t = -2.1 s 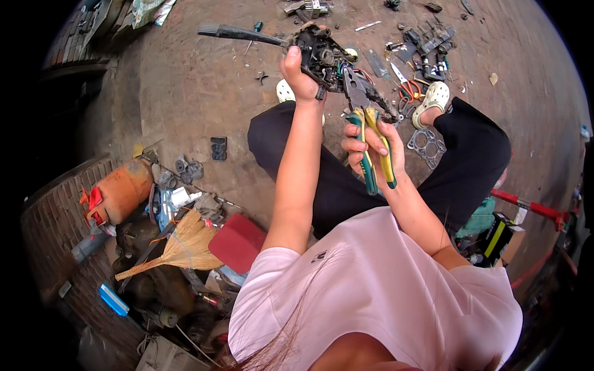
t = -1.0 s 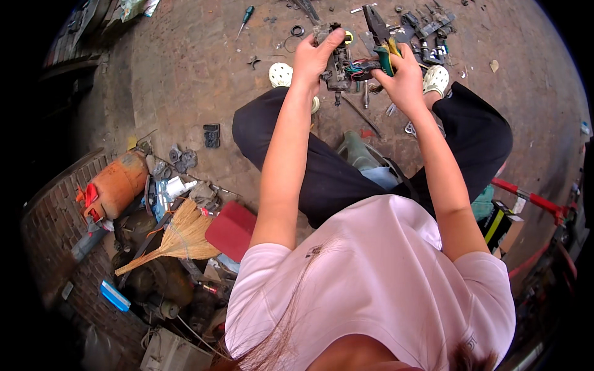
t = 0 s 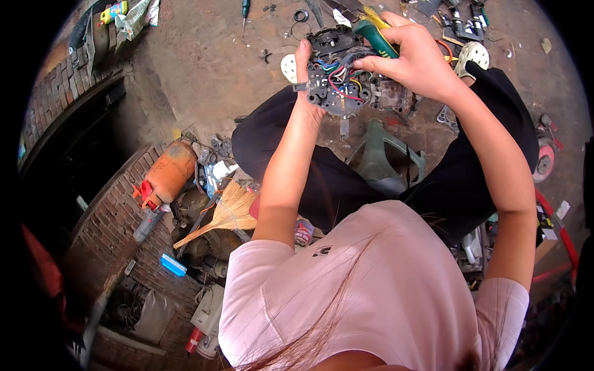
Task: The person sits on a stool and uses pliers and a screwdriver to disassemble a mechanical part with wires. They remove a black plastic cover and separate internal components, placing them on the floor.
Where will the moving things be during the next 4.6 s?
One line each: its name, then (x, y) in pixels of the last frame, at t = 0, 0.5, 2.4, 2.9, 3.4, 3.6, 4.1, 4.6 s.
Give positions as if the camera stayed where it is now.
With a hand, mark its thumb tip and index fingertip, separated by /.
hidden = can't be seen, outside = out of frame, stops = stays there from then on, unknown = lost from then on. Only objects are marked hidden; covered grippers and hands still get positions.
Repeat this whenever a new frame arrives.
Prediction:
black switch assembly with lever and wires: (335, 74) (342, 70) (332, 61) (297, 65) (282, 81) (282, 83) (290, 83) (294, 92)
green and yellow pliers: (369, 26) (386, 29) (357, 44) (400, 53) (408, 94) stops
large dark-handled screwdriver: (391, 74) (391, 74) (391, 74) (391, 74) (391, 74) (391, 72) (397, 70) (446, 62)
left hand: (296, 38)/(344, 33) (303, 38)/(355, 34) (341, 50)/(328, 49) (261, 53)/(282, 49) (242, 76)/(263, 68) (246, 76)/(268, 67) (249, 70)/(282, 60) (255, 68)/(288, 58)
right hand: (360, 67)/(379, 49) (362, 59)/(374, 58) (360, 84)/(376, 49) (406, 76)/(416, 64) (412, 111)/(417, 104) (392, 94)/(401, 86) (394, 84)/(407, 80) (457, 67)/(460, 60)

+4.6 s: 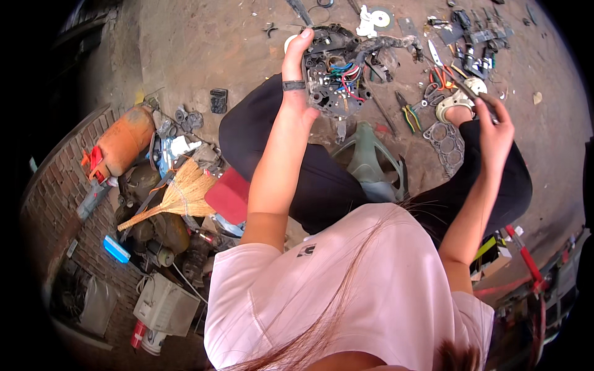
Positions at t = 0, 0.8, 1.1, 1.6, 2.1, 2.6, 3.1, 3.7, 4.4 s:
black switch assembly with lever and wires: (334, 72) (369, 83) (369, 75) (373, 75) (366, 69) (357, 74) (354, 78) (356, 73) (370, 63)
large dark-handled screwdriver: (471, 95) (418, 238) (406, 236) (411, 224) (425, 174) (416, 163) (421, 181) (378, 195) (420, 123)
left hand: (305, 30)/(338, 35) (357, 37)/(390, 52) (358, 33)/(391, 46) (362, 32)/(391, 45) (351, 30)/(376, 34) (337, 36)/(360, 40) (337, 33)/(369, 40) (332, 31)/(366, 33) (345, 17)/(380, 24)
right hand: (479, 102)/(481, 96) (464, 228)/(478, 209) (458, 227)/(469, 210) (459, 221)/(470, 202) (483, 171)/(470, 169) (465, 149)/(461, 147) (457, 180)/(459, 128) (439, 205)/(420, 151) (473, 128)/(532, 152)

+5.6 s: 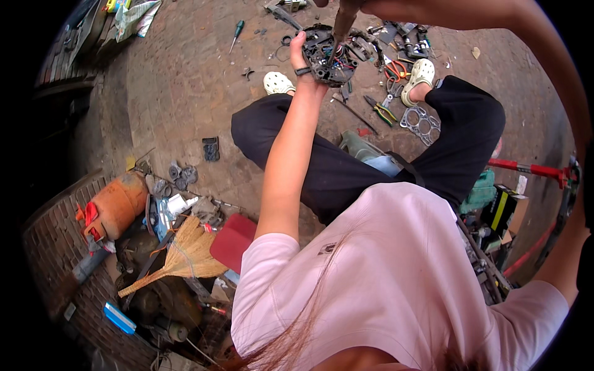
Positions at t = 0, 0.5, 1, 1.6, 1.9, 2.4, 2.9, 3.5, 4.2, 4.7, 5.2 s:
large dark-handled screwdriver: (343, 23) (332, 31) (346, 21) (359, 23) (360, 25) (359, 23) (345, 42) (361, 24) (406, 54) (396, 87) (411, 60)
left hand: (298, 32)/(324, 30) (300, 31)/(326, 29) (297, 33)/(324, 31) (295, 35)/(320, 32) (295, 35)/(322, 31) (301, 32)/(327, 29) (296, 35)/(319, 32) (292, 38)/(317, 34) (292, 38)/(317, 30) (287, 42)/(316, 35) (290, 41)/(340, 31)
right hand: (360, 13)/outside outside outside outside outside outside (346, 14)/outside (388, 6)/outside (407, 73)/(407, 67) (393, 97)/(395, 101) (404, 69)/(396, 68)

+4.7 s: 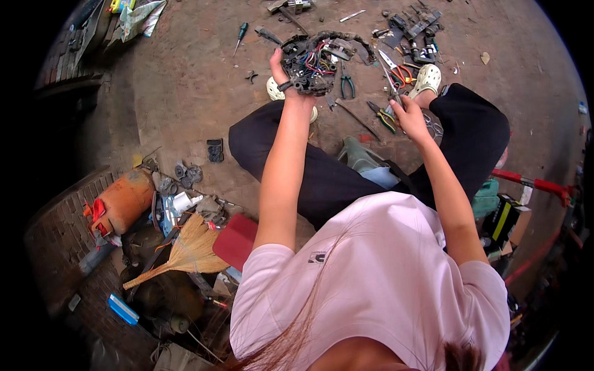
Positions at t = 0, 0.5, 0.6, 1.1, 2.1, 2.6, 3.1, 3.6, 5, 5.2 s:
black switch assembly with lever and wires: (308, 65) (320, 72) (323, 74) (327, 72) (290, 53) (292, 54) (294, 43) (326, 61) (328, 74) (334, 75)
large dark-handled screwdriver: (394, 91) (402, 64) (404, 60) (406, 46) (456, 105) (458, 129) (461, 89) (377, 67) (412, 52) (401, 40)
left hand: (274, 50)/(305, 40) (276, 50)/(326, 35) (279, 50)/(331, 37) (308, 63)/(338, 38) (278, 57)/(271, 25) (265, 58)/(276, 22) (295, 42)/(277, 24) (299, 39)/(313, 41) (306, 41)/(336, 49) (314, 39)/(342, 48)
right hand: (391, 101)/(393, 105) (394, 73)/(387, 73) (395, 67)/(385, 64) (407, 40)/(385, 36) (415, 100)/(411, 85) (412, 124)/(405, 108) (414, 73)/(418, 76) (349, 79)/(358, 63) (383, 66)/(377, 54) (376, 57)/(367, 44)

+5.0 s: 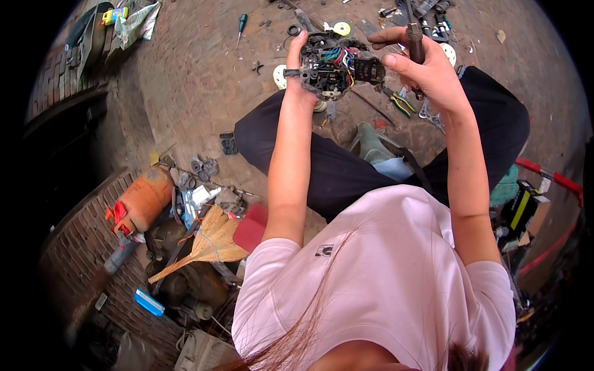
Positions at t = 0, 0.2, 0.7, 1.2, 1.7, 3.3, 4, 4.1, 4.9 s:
black switch assembly with lever and wires: (327, 65) (333, 65) (340, 53) (356, 21) (361, 35) (342, 16) (265, 19) (262, 21) (290, 33)
large dark-handled screwdriver: (414, 37) (401, 23) (362, 33) (399, 32) (414, 60) (365, 59) (402, 72) (398, 73) (390, 77)
left hand: (299, 32)/(333, 36) (306, 29)/(340, 35) (325, 17)/(349, 28) (361, 16)/(360, 12) (369, 40)/(365, 18) (300, 8)/(334, 1) (258, 10)/(252, 6) (256, 12)/(246, 7) (289, 25)/(277, 17)
right hand: (382, 56)/(375, 41) (374, 45)/(364, 30) (372, 51)/(361, 31) (409, 44)/(404, 27) (422, 68)/(418, 48) (380, 53)/(383, 49) (400, 79)/(405, 77) (398, 81)/(403, 79) (406, 67)/(408, 63)

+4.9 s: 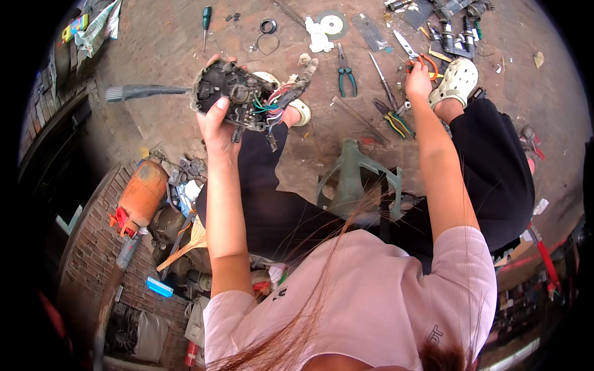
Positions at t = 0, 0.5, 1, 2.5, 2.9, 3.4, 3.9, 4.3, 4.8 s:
black switch assembly with lever and wires: (236, 96) (320, 79) (364, 75) (378, 79) stops
small green-handled screwdriver: (410, 67) (414, 64) (388, 85) (401, 83) hidden hidden hidden (405, 71) (417, 62)
left hand: (227, 97)/(219, 58) (303, 78)/(310, 71) (361, 74)/(356, 70) (374, 79)/(370, 79) stops
right hand: (411, 73)/(415, 67) (402, 63)/(413, 61) (382, 83)/(389, 76) (396, 83)/(399, 81) (387, 81)/(392, 81) (387, 78)/(391, 79) (387, 76)/(393, 76) (396, 67)/(400, 68) (406, 66)/(423, 69)

